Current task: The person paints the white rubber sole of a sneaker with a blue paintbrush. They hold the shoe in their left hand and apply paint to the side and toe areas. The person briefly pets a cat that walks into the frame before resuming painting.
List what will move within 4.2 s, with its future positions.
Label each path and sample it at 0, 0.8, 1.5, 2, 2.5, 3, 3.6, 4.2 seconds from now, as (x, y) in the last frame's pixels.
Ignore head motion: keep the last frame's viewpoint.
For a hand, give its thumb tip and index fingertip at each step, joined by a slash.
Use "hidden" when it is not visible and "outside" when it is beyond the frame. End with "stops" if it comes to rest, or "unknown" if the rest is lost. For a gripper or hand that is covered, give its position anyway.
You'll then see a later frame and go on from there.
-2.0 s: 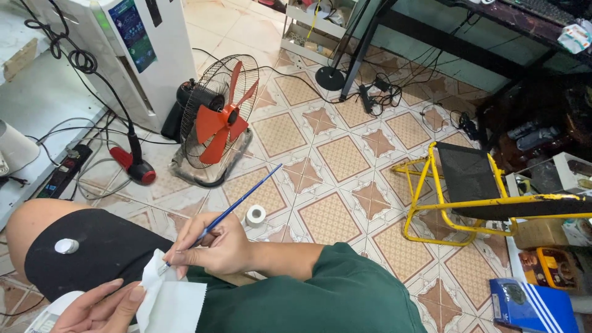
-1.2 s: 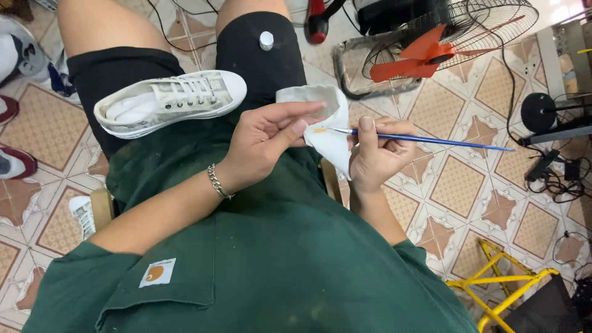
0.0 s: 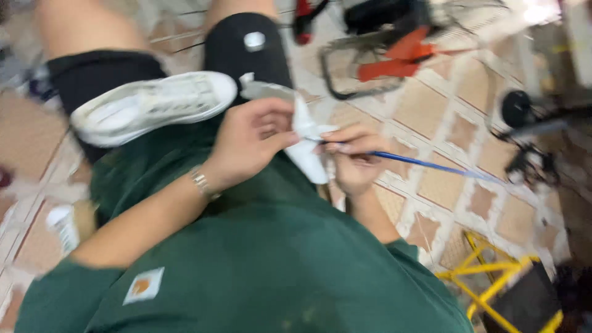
blue paintbrush: (400, 158) (345, 171) (381, 138) (389, 150) (391, 154) (382, 143) (336, 168) (356, 125)
white paper tissue: (303, 130) (276, 118) (277, 138) (279, 121) (267, 120) (286, 127) (267, 102) hidden
patterned low-top sneaker with white sole: (153, 107) (153, 107) (153, 107) (153, 107) (153, 107) (153, 107) (153, 107) (137, 113)
left hand: (296, 136)/(294, 109) (276, 114)/(260, 100) (265, 129)/(250, 97) (270, 124)/(259, 93) (271, 144)/(265, 107) (288, 145)/(277, 134) (306, 125)/(318, 126) (137, 125)/(117, 127)
right hand: (325, 144)/(343, 151) (306, 151)/(304, 150) (343, 137)/(352, 141) (351, 154)/(362, 156) (340, 159)/(347, 163) (336, 144)/(348, 147) (314, 129)/(321, 119) (351, 104)/(359, 93)

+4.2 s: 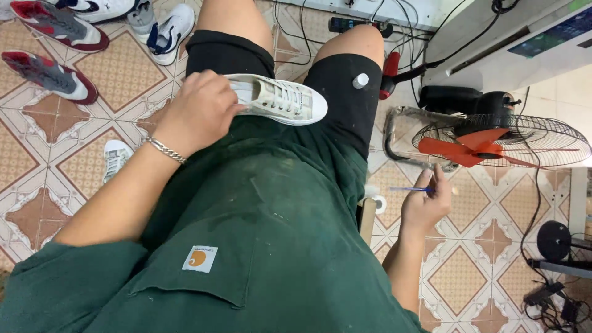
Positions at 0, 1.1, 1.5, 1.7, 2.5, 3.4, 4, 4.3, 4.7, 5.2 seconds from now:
blue paintbrush: (421, 190) (383, 157) (322, 145) (376, 114) (434, 117) (425, 82) (466, 102) (441, 120) (374, 175) (366, 168)
patterned low-top sneaker with white sole: (264, 99) (286, 106) (287, 104) (299, 118) (261, 105) (276, 111) (274, 108) (276, 101) (293, 103) (296, 105)
left hand: (248, 107)/(232, 101) (272, 139)/(276, 121) (273, 146)/(278, 123) (271, 162)/(279, 142) (253, 124)/(246, 128) (258, 115)/(262, 104) (248, 121)/(259, 99) (257, 109)/(266, 97) (267, 103)/(249, 111) (267, 110)/(245, 118)
right hand: (426, 170)/(436, 164) (374, 129)/(377, 110) (307, 141)/(284, 124) (353, 112)/(340, 80) (416, 87)/(429, 90) (382, 74)/(394, 77) (413, 77)/(425, 84) (429, 106)/(435, 116) (334, 158)/(353, 169) (328, 150)/(345, 164)

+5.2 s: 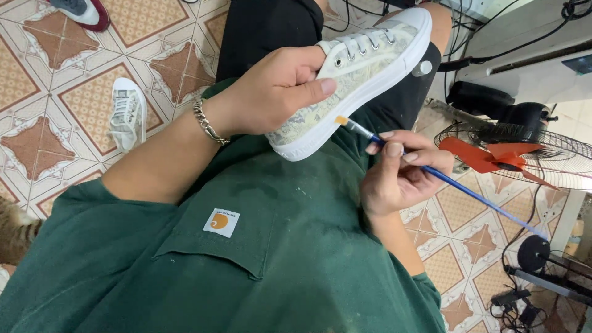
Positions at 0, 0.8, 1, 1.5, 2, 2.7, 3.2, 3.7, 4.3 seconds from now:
blue paintbrush: (435, 172) (434, 195) (432, 188) (436, 190) (430, 195) (440, 188) (433, 202) (428, 193) (424, 200)
left hand: (336, 87)/(309, 90) (338, 92)/(313, 98) (336, 92)/(303, 94) (336, 97)/(303, 101) (334, 106)/(302, 103) (327, 106)/(296, 105) (327, 99)/(309, 105) (327, 99)/(331, 100) (326, 94)/(314, 99)
right hand: (395, 144)/(410, 162) (383, 164)/(398, 181) (382, 157)/(398, 176) (389, 158)/(405, 178) (385, 159)/(399, 178) (394, 153)/(409, 173) (382, 165)/(399, 185) (378, 156)/(396, 178) (373, 165)/(389, 183)

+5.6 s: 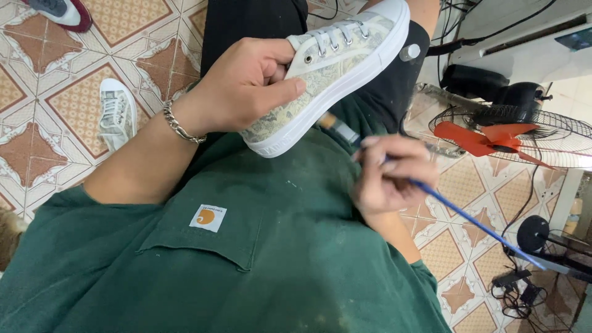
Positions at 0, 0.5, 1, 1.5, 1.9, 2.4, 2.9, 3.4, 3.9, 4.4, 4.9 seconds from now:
blue paintbrush: (426, 188) (425, 184) (422, 192) (379, 211) (403, 196) (380, 207) (482, 154) (501, 76) (487, 68) (495, 75) (482, 150)
left hand: (306, 84)/(292, 92) (306, 88)/(319, 83) (304, 90)/(298, 95) (305, 89)/(300, 94) (306, 90)/(303, 94) (306, 91)/(297, 96) (302, 84)/(288, 91) (304, 87)/(314, 77) (303, 90)/(314, 74) (302, 88)/(311, 79) (305, 86)/(298, 91)
right hand: (371, 145)/(387, 170) (374, 140)/(388, 161) (378, 145)/(388, 166) (344, 170)/(351, 176) (369, 145)/(376, 161) (350, 173)/(355, 174) (456, 105)/(460, 126) (460, 47)/(464, 61) (444, 45)/(450, 58) (454, 47)/(457, 60) (452, 109)/(467, 131)

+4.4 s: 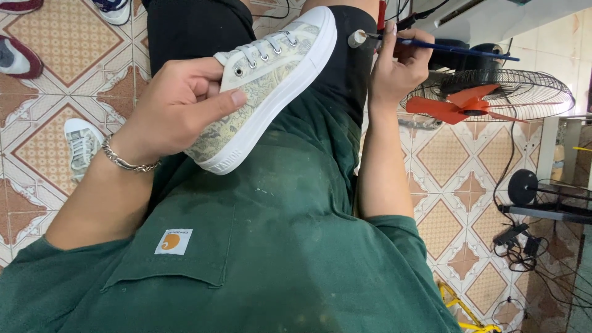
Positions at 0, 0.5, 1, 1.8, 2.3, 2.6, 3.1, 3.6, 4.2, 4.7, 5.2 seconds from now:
blue paintbrush: (437, 46) (430, 123) (394, 146) (349, 189) (369, 171) (377, 168) (372, 169) (379, 163) (385, 162) (381, 170) (371, 176)
left hand: (245, 96)/(255, 84) (248, 94)/(243, 99) (248, 100)/(213, 110) (247, 107)/(201, 111) (240, 108)/(204, 115) (239, 110)/(208, 117) (238, 111)/(206, 120) stops
right hand: (393, 27)/(399, 39) (395, 88)/(412, 107) (353, 112)/(368, 129) (312, 155)/(320, 164) (317, 136)/(333, 150) (321, 129)/(338, 144) (321, 130)/(338, 144) (331, 120)/(348, 138) (334, 117)/(350, 136) (328, 127)/(344, 145) (317, 133)/(333, 149)

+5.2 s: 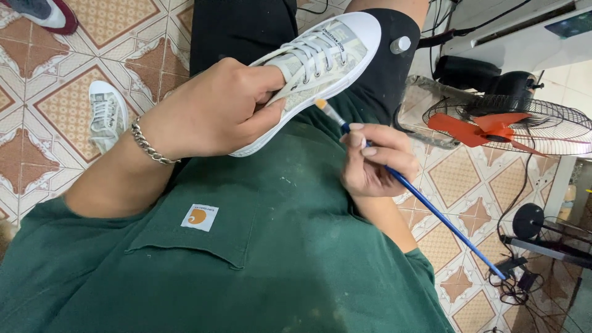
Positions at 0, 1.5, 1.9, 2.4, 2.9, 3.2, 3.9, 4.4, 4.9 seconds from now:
blue paintbrush: (407, 185) (422, 170) (411, 179) (408, 173) (369, 193) (377, 192) (405, 169) (412, 172) (495, 81)
patterned low-top sneaker with white sole: (302, 80) (298, 85) (296, 81) (299, 79) (301, 73) (304, 74) (302, 74) (301, 75) (300, 65)
left hand: (279, 102)/(250, 106) (279, 94)/(233, 90) (276, 87)/(229, 84) (284, 81)/(284, 84) (286, 78)/(281, 84) (288, 79)/(288, 80) (285, 76)/(292, 73) (285, 79)/(289, 77) (277, 78)/(272, 78)
right hand: (359, 133)/(372, 152) (388, 122)/(395, 143) (373, 136)/(381, 152) (374, 131)/(376, 148) (333, 155)/(340, 165) (336, 162)/(344, 168) (378, 122)/(380, 140) (380, 126)/(380, 138) (474, 52)/(478, 65)

